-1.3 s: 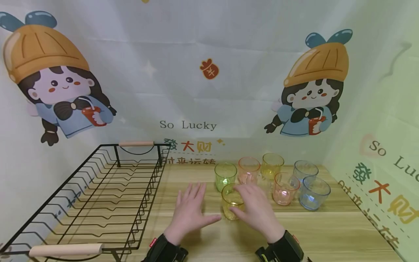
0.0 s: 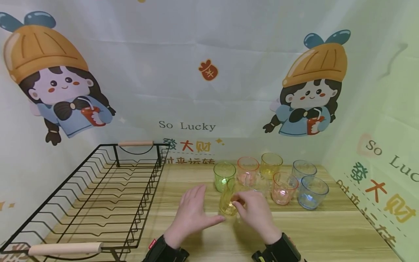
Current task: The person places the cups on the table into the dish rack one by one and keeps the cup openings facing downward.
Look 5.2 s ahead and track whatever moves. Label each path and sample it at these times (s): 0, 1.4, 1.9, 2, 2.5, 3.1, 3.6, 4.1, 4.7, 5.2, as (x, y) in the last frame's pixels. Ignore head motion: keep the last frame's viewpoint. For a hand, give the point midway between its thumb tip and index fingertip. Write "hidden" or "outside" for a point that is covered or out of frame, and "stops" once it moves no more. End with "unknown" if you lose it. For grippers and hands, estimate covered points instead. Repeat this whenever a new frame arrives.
tall yellow glass cup: (232, 197) (239, 172) (239, 172) (238, 171) (235, 172) (232, 171) (225, 169) (220, 165) (208, 157) (193, 147)
left hand: (210, 195) (215, 176) (218, 172) (218, 171) (218, 170) (216, 170) (212, 167) (206, 163) (194, 156) (180, 144)
right hand: (226, 197) (237, 175) (238, 174) (238, 175) (236, 176) (234, 175) (235, 173) (244, 174) (249, 177) (251, 180)

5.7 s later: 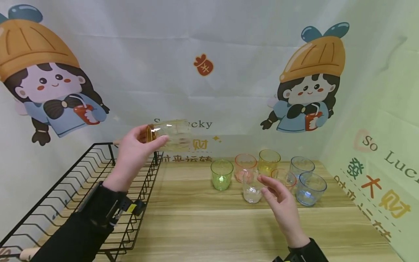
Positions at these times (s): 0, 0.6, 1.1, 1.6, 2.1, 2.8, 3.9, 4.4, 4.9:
tall yellow glass cup: (170, 135) (150, 129) (131, 129) (120, 133) (109, 141) (106, 151) (109, 158) stops
left hand: (157, 130) (141, 122) (124, 121) (115, 128) (107, 135) (105, 146) (112, 157) (114, 158) (110, 151)
right hand: (253, 179) (256, 180) (257, 180) (257, 181) (258, 181) (268, 179) (275, 180) (279, 180) (280, 180)

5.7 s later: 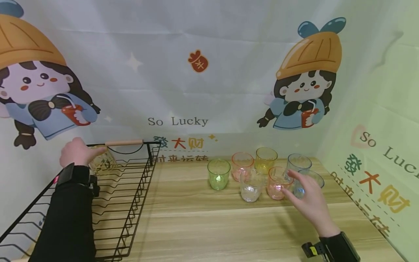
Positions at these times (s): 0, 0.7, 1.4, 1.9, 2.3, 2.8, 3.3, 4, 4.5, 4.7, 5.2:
tall clear glass cup: (251, 185) (251, 185) (251, 185) (251, 185) (251, 185) (251, 185) (250, 185) (249, 185) (248, 177) (247, 173) (244, 166)
left hand: (100, 149) (101, 141) (111, 139) (122, 139) (137, 145) (146, 150) (156, 156) (163, 157) (172, 155) (176, 154) (180, 152)
right hand: (274, 177) (273, 176) (263, 175) (254, 175) (249, 176) (243, 183) (240, 187) (242, 185) (243, 178) (243, 175) (242, 171)

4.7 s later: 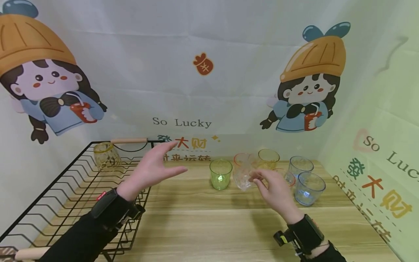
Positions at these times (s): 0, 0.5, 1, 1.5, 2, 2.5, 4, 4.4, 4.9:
tall clear glass cup: (248, 173) (246, 166) (239, 157) (233, 153) (229, 148) (227, 148) (221, 152) (218, 151) (207, 151)
left hand: (179, 153) (183, 151) (190, 150) (195, 148) (203, 149) (208, 149) (205, 149) (201, 150) (192, 149)
right hand: (244, 175) (244, 172) (240, 165) (236, 160) (233, 156) (231, 157) (237, 158) (241, 160) (247, 164)

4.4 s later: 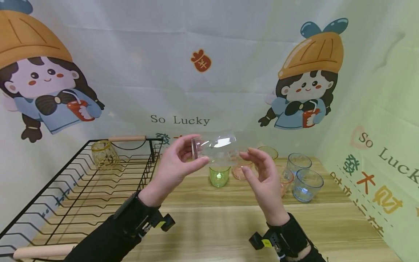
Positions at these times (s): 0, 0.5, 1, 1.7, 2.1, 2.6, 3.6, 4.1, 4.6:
tall clear glass cup: (215, 148) (205, 148) (194, 147) (181, 147) (174, 146) (161, 140) (147, 137) (142, 136) (133, 137)
left hand: (199, 147) (190, 147) (179, 145) (168, 142) (162, 140) (149, 135) unknown
right hand: (239, 157) (245, 162) (247, 166) (256, 171) (259, 173) (262, 176) (268, 178) (268, 179) (267, 183)

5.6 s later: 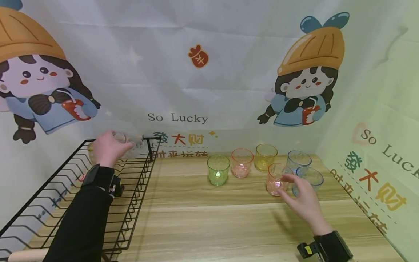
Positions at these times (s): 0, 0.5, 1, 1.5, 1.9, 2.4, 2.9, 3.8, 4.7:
tall clear glass cup: (129, 144) (129, 150) (132, 152) (134, 152) (135, 152) stops
left hand: (126, 137) (129, 144) (131, 146) (134, 146) (136, 144) (137, 145) (137, 144) (136, 140) (139, 138)
right hand: (269, 180) (270, 178) (271, 172) (270, 171) (270, 171) (269, 171) (268, 171) (265, 172) (263, 176)

